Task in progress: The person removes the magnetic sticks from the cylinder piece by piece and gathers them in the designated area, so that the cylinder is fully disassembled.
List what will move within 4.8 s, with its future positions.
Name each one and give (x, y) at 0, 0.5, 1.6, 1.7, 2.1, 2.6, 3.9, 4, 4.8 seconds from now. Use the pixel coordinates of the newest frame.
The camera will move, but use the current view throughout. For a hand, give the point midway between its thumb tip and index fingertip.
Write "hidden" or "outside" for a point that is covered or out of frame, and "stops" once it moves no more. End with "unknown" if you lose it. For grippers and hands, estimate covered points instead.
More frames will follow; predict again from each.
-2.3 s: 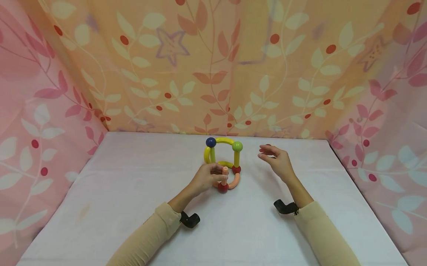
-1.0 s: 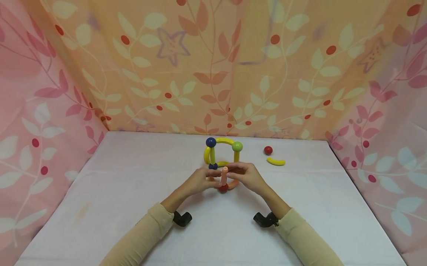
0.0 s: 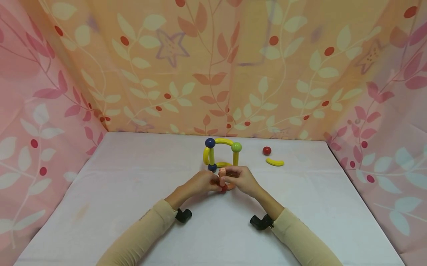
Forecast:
peach straight magnetic stick: (222, 177) (224, 177) (250, 169) (254, 167) (264, 164) (271, 167) (276, 172) stops
right hand: (220, 175) (220, 174) (245, 167) (249, 165) (261, 164) (269, 168) (272, 173) (272, 174) (259, 157)

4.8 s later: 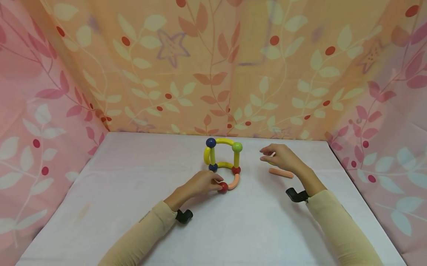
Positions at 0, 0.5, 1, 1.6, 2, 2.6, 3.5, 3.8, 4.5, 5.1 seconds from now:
yellow curved magnetic stick: (206, 155) (206, 155) (206, 155) (208, 154) (209, 155) (206, 157) (192, 158) (179, 157) (139, 166) (136, 168)
left hand: (222, 187) (202, 168) (204, 152) (209, 154) (209, 153) (206, 155) (192, 154) (177, 153) (137, 160) (133, 165)
right hand: (260, 157) (247, 135) (216, 136) (211, 142) (212, 143) (212, 144) (211, 144) (211, 143) (214, 143) (217, 142)

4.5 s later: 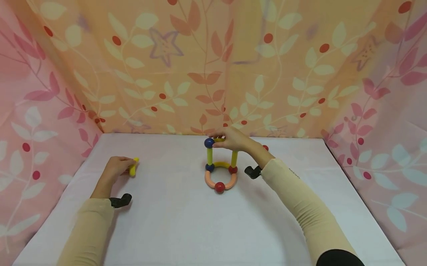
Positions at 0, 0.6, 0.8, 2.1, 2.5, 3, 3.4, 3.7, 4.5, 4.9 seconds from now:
left hand: (132, 162) (128, 167) (126, 166) (195, 137) (209, 139) stops
right hand: (209, 143) (212, 142) (212, 142) (213, 141) (213, 142) (214, 142) (214, 144) (215, 144) (217, 141) (220, 141)

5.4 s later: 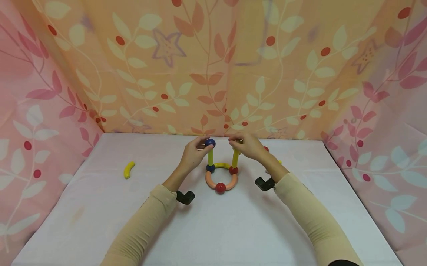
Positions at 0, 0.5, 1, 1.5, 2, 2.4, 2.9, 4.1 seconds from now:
yellow curved magnetic stick: (239, 151) (240, 151) (241, 150) (242, 151) (241, 152) (233, 149) (230, 150) (231, 158)
left hand: (211, 141) (211, 142) (216, 140) (230, 150) (233, 151) (230, 152) stops
right hand: (227, 141) (233, 142) (236, 143) (237, 144) (236, 145) stops

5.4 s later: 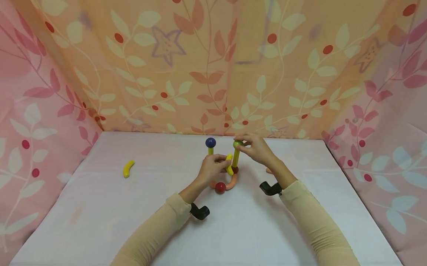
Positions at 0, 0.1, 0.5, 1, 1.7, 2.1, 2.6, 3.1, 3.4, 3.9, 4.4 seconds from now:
yellow curved magnetic stick: (229, 165) (228, 166) (221, 166) (198, 168) (159, 163) (142, 165) (140, 169) (136, 167) stops
left hand: (229, 160) (229, 161) (222, 161) (199, 163) (157, 157) (140, 161) (137, 165) (138, 158) (148, 156) (167, 153) (184, 152)

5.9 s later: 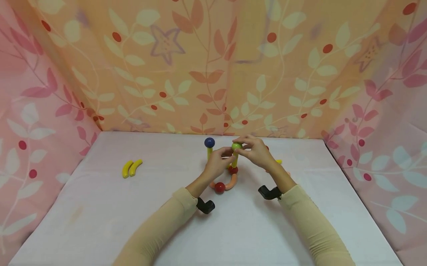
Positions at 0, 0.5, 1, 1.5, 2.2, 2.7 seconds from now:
green magnetic ball: (237, 147) (238, 146) (239, 143) (241, 141) (247, 139) (266, 139)
right hand: (233, 147) (234, 146) (237, 141) (239, 138) (245, 137) (263, 137)

